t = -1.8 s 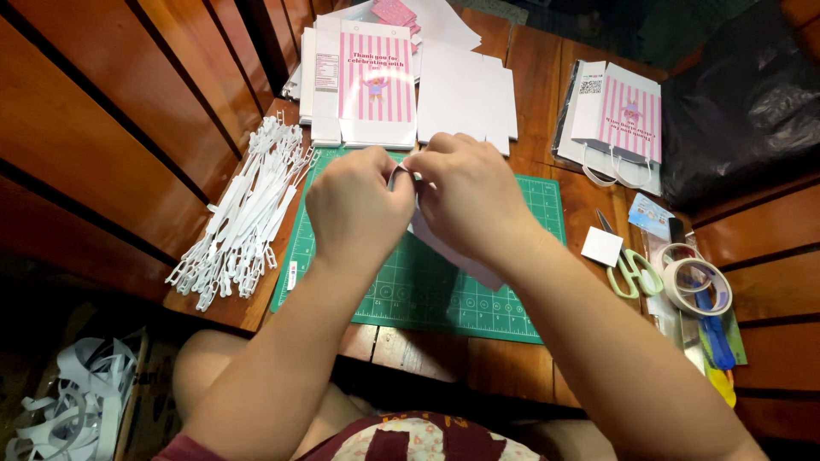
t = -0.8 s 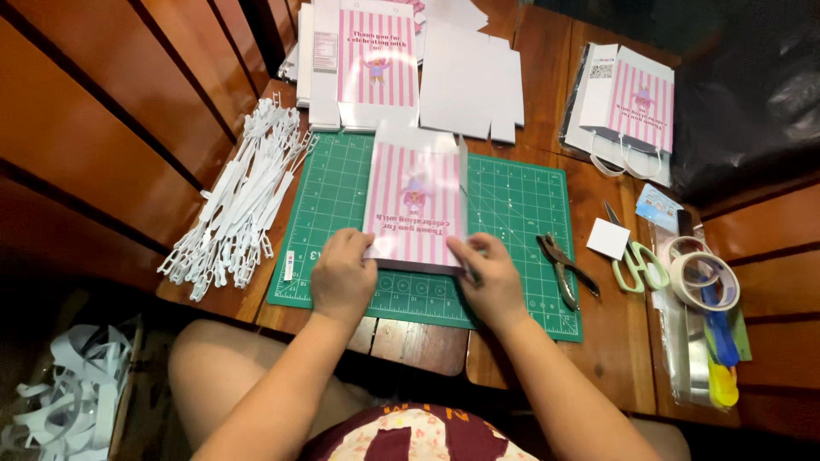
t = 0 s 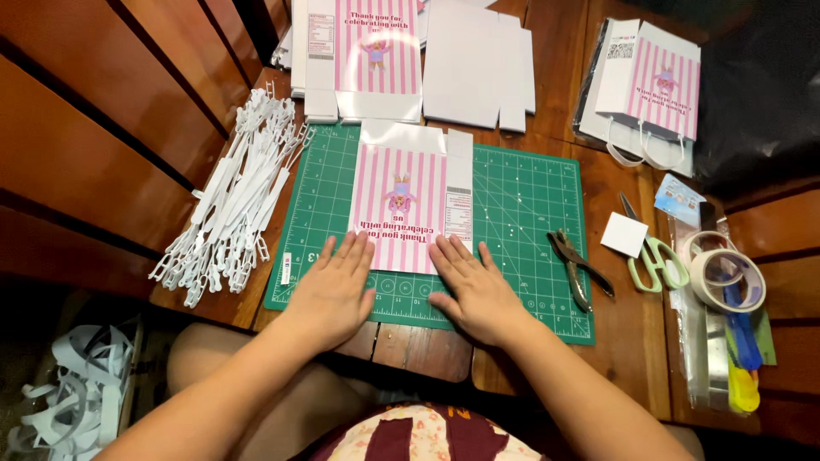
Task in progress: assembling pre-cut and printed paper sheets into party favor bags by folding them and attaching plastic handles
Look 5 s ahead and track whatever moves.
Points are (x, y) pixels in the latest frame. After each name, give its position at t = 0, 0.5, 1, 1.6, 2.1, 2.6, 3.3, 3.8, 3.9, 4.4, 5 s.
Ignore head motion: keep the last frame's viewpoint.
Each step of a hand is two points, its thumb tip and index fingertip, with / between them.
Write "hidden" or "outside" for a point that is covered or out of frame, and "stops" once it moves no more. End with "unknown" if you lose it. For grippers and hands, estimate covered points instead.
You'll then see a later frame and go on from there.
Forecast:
pink striped paper favor bag: (410, 199) (418, 193) (441, 184) (433, 187) (431, 187) (436, 185) (428, 194) stops
left hand: (374, 291)/(373, 249) (382, 255)/(372, 211) (409, 252)/(410, 195) (397, 272)/(377, 210) (384, 266)/(374, 209) (387, 263)/(382, 208) (375, 258)/(399, 218) (401, 287)/(412, 235) (419, 292)/(411, 238) (435, 334)/(404, 253) (431, 337)/(388, 261)
right hand: (427, 298)/(429, 248) (464, 276)/(471, 241) (499, 257)/(520, 208) (472, 257)/(496, 213) (476, 250)/(496, 208) (470, 254)/(495, 209) (466, 259)/(450, 238) (472, 276)/(448, 254) (463, 290)/(451, 257) (448, 291)/(444, 255) (447, 298)/(454, 259)

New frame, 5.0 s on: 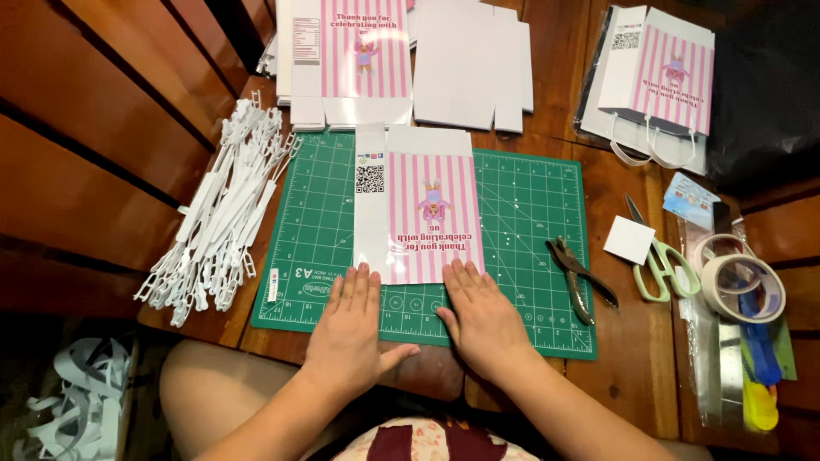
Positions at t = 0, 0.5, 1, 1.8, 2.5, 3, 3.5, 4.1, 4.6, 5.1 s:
pink striped paper favor bag: (418, 205) (416, 205) (408, 195) (387, 191) (366, 201) (351, 199) (351, 193) (389, 193) (407, 194) (416, 190)
left hand: (420, 352)/(374, 274) (395, 318)/(364, 267) (340, 281)/(349, 247) (310, 274)/(309, 228) (291, 243)/(301, 235) (274, 243)/(284, 229) (276, 255)/(278, 225) (323, 247)/(308, 227) (352, 260)/(345, 245) (396, 271)/(348, 227)
right hand: (437, 310)/(445, 268) (455, 305)/(460, 264) (451, 258)/(459, 231) (420, 227)/(436, 201) (377, 273)/(390, 255) (360, 290)/(371, 270) (379, 275)/(383, 245) (433, 250)/(446, 244) (450, 267)/(489, 211) (449, 267)/(498, 195)

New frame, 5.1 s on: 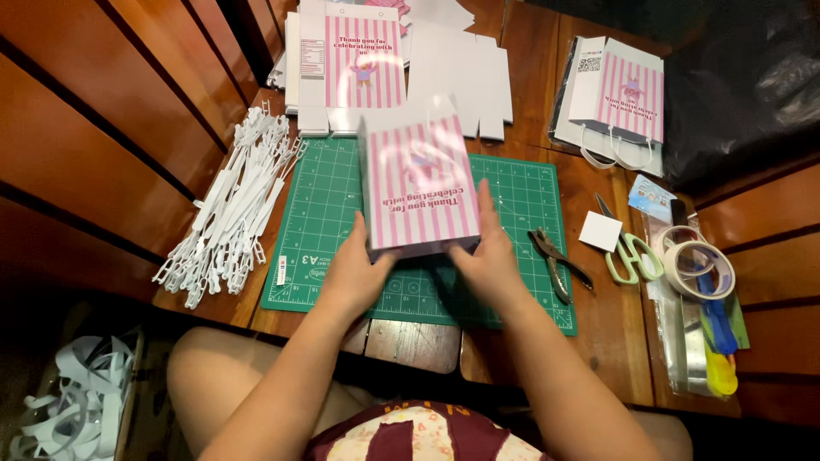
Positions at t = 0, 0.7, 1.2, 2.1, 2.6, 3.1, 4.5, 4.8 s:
pink striped paper favor bag: (418, 178) (406, 175) (402, 190) (418, 184) (422, 184) (421, 184) (415, 201) (409, 207)
left hand: (401, 248)/(356, 213) (364, 233)/(340, 203) (396, 245)/(405, 245) (425, 248)/(427, 231) (374, 241)/(377, 223) (398, 257)/(403, 237) (416, 262)/(420, 252) (411, 270)/(426, 289)
right hand: (447, 247)/(488, 183) (447, 234)/(459, 189) (447, 242)/(459, 198) (328, 218)/(314, 195) (264, 202)/(249, 193) (244, 162)/(236, 170) (620, 233)/(616, 231) (621, 241)/(611, 235)

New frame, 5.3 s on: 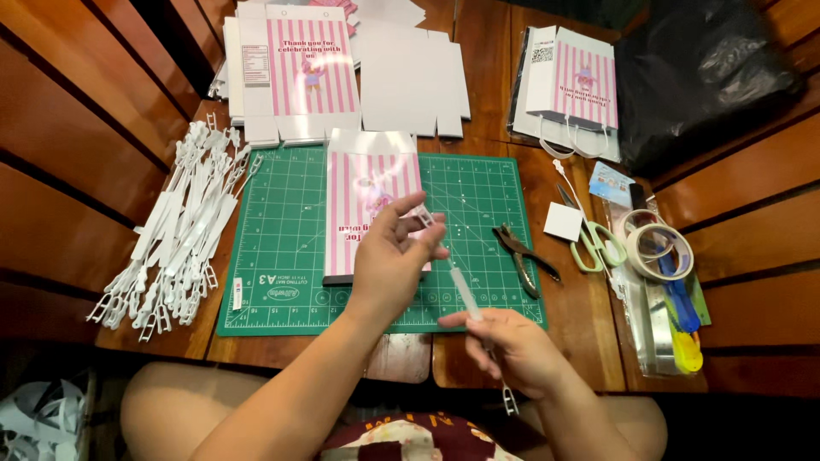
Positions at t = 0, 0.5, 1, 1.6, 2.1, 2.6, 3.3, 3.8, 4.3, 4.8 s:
pink striped paper favor bag: (372, 201) (372, 201) (372, 201) (385, 197) (380, 196) (384, 190) (381, 175) (381, 180) (382, 177) (382, 169)
white plastic bag handle: (466, 297) (477, 341) (488, 367) (452, 336) (459, 337) (448, 353) (437, 343) (437, 341) (427, 334) (421, 327)
left hand: (439, 228)/(425, 198) (450, 261)/(445, 260) (341, 293)/(310, 252) (351, 258)/(335, 249) (415, 250)/(409, 257) (407, 246)/(404, 246) (410, 242)/(405, 242) (409, 241)/(404, 245) (409, 232)/(404, 236) (407, 235)/(403, 241)
right hand: (469, 320)/(440, 327) (449, 284)/(452, 270) (459, 290)/(456, 285) (452, 254)/(452, 256) (452, 260)/(453, 263) (430, 284)/(436, 288) (420, 261)/(424, 264) (416, 259)/(417, 261) (418, 251)/(417, 257) (409, 248)/(407, 250)

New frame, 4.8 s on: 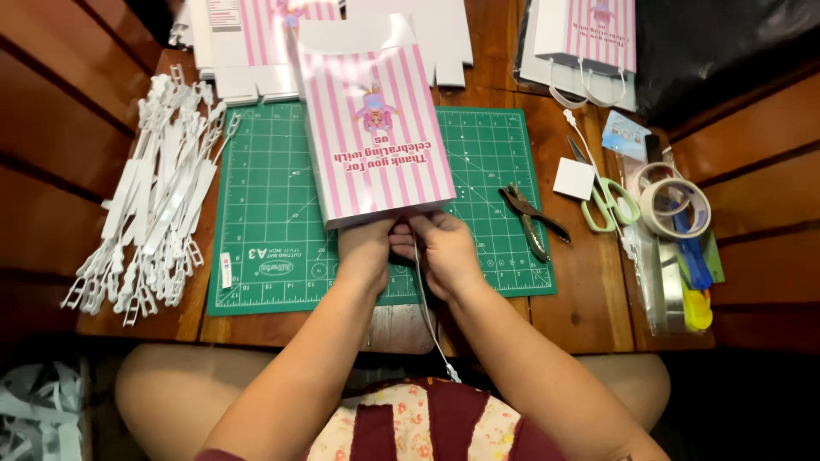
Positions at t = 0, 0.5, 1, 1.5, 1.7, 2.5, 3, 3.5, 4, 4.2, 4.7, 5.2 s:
pink striped paper favor bag: (374, 125) (381, 117) (379, 123) (384, 124) (384, 123) (382, 122) (387, 132) (383, 133) (389, 135) (389, 136) (399, 138) (388, 133)
left hand: (405, 199)/(401, 206) (415, 200)/(408, 207) (415, 200)/(408, 209) (416, 202)/(406, 214) (417, 199)/(408, 210) (421, 197)/(412, 210) (417, 194)/(410, 209) (416, 196)/(412, 206) (357, 198)/(348, 189) (348, 213)/(362, 213) (362, 208)/(374, 216) (373, 216)/(377, 216)
right hand: (407, 214)/(405, 215) (414, 204)/(410, 207) (416, 204)/(412, 207) (414, 203)/(412, 205) (414, 205)/(411, 207) (411, 207)/(410, 210) (413, 209)/(417, 212) (412, 208)/(415, 209) (423, 209)/(424, 215) (415, 210)/(417, 219) (389, 218)/(391, 229) (387, 222)/(389, 230)

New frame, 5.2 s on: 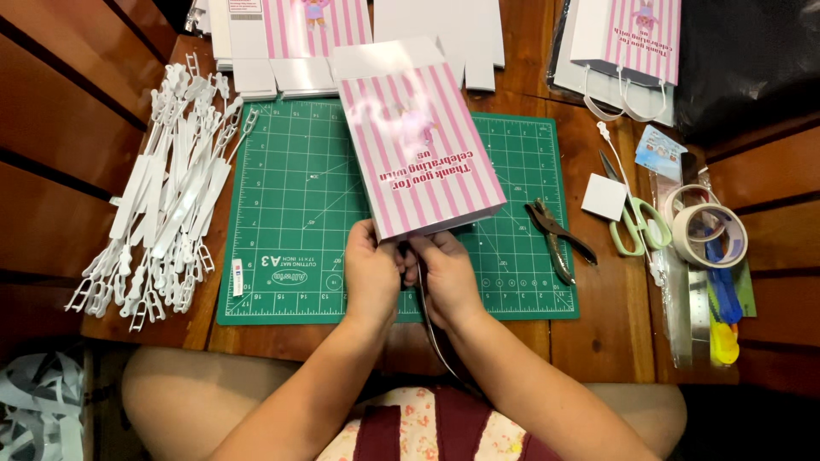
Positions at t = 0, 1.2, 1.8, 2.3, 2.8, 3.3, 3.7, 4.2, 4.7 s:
pink striped paper favor bag: (416, 141) (422, 145) (418, 146) (417, 148) (412, 151) (410, 150) (436, 161) (476, 119) (421, 170)
white plastic bag handle: (427, 320) (427, 322) (424, 324) (422, 327) (478, 334) (520, 305) (524, 286) stops
left hand: (395, 227)/(399, 227) (402, 224)/(408, 236) (403, 231)/(409, 249) (403, 233)/(408, 250) (382, 230)/(396, 229) (381, 225)/(397, 219) (429, 248)/(421, 260) (463, 268)/(440, 218) (422, 237)/(427, 245)
right hand: (408, 232)/(409, 241) (406, 233)/(407, 244) (404, 237)/(404, 246) (403, 241)/(404, 251) (433, 265)/(432, 248) (511, 220)/(527, 193) (453, 230)/(461, 222) (442, 252)/(452, 219) (592, 218)/(581, 167)

